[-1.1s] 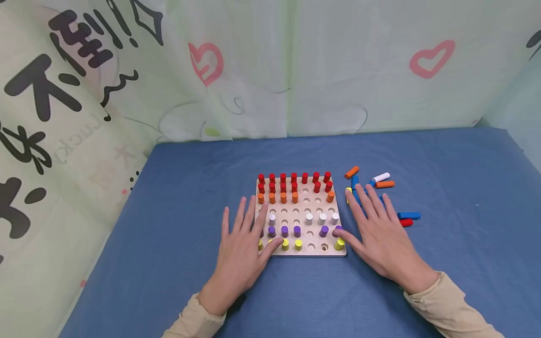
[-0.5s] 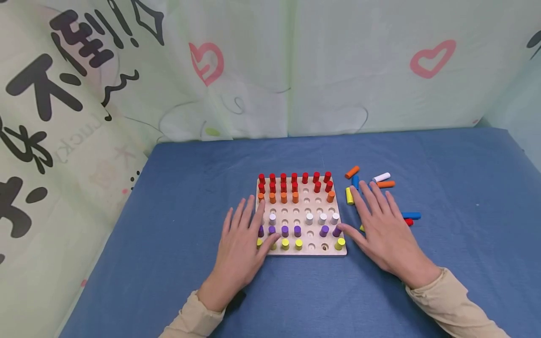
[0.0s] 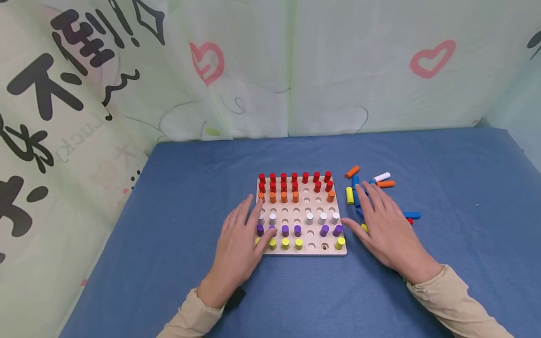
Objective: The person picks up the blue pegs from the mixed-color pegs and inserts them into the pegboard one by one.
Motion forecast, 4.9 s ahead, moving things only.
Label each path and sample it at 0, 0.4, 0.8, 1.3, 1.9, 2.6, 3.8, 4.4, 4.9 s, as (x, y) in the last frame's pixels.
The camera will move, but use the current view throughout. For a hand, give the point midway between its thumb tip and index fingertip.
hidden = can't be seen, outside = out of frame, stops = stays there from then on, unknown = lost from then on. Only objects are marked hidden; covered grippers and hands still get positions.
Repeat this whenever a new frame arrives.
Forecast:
left hand: (276, 215) (274, 214) (271, 211) (268, 209) (267, 207) (264, 203) stops
right hand: (354, 203) (357, 204) (358, 204) (360, 206) (363, 207) (364, 209) stops

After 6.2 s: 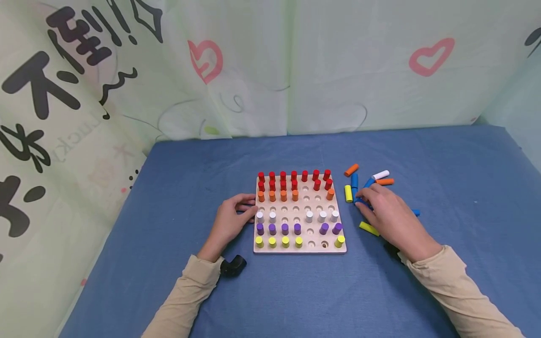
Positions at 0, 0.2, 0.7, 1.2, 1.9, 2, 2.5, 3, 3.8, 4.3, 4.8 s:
blue peg: (359, 200) (359, 199) (357, 196) (354, 193) (348, 191) (348, 190) (343, 189) (338, 188) (330, 189) (324, 188) (316, 189)
right hand: (361, 204) (360, 203) (359, 200) (357, 197) (352, 194) (351, 194) (346, 192) (341, 192) (334, 190) (329, 189) (322, 188)

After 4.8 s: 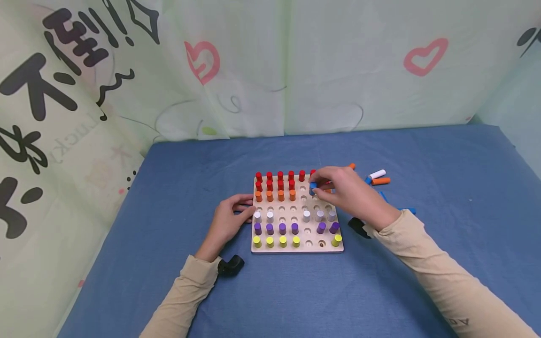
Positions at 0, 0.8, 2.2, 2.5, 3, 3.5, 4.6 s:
blue peg: (313, 189) (302, 188) (281, 190) (279, 191) (275, 193) (268, 196) (261, 200)
right hand: (319, 188) (308, 188) (287, 189) (284, 191) (281, 194) (274, 196) (266, 201)

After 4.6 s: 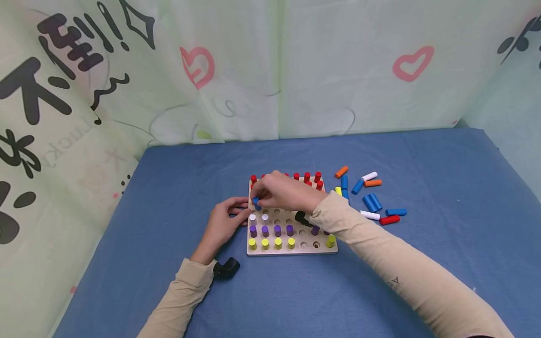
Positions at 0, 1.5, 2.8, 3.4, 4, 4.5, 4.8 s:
right hand: (261, 203) (258, 209) (263, 205) (272, 201) (283, 196) (292, 195) (298, 193)

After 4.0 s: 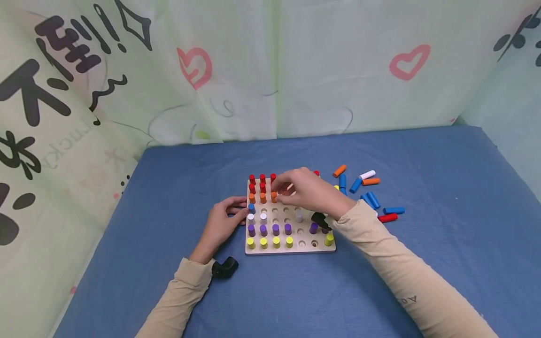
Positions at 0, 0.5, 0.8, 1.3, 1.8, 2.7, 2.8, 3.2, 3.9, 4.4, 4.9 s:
right hand: (281, 196) (289, 194) (296, 192) (308, 190) (317, 188) (331, 188) (332, 188) (338, 188) (343, 189) (345, 191) (347, 192)

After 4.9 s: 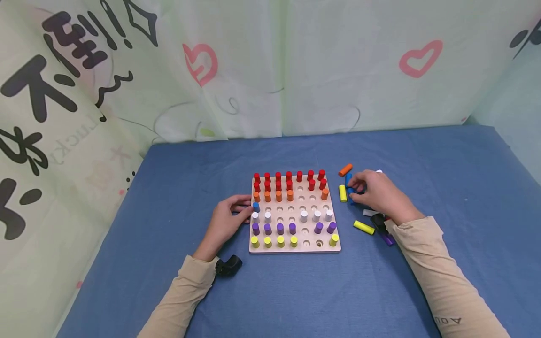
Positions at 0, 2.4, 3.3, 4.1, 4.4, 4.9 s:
blue peg: (350, 195) (351, 195) (348, 189) (344, 185) (340, 183) (333, 179)
right hand: (353, 192) (353, 197) (351, 191) (347, 187) (345, 185) (337, 182)

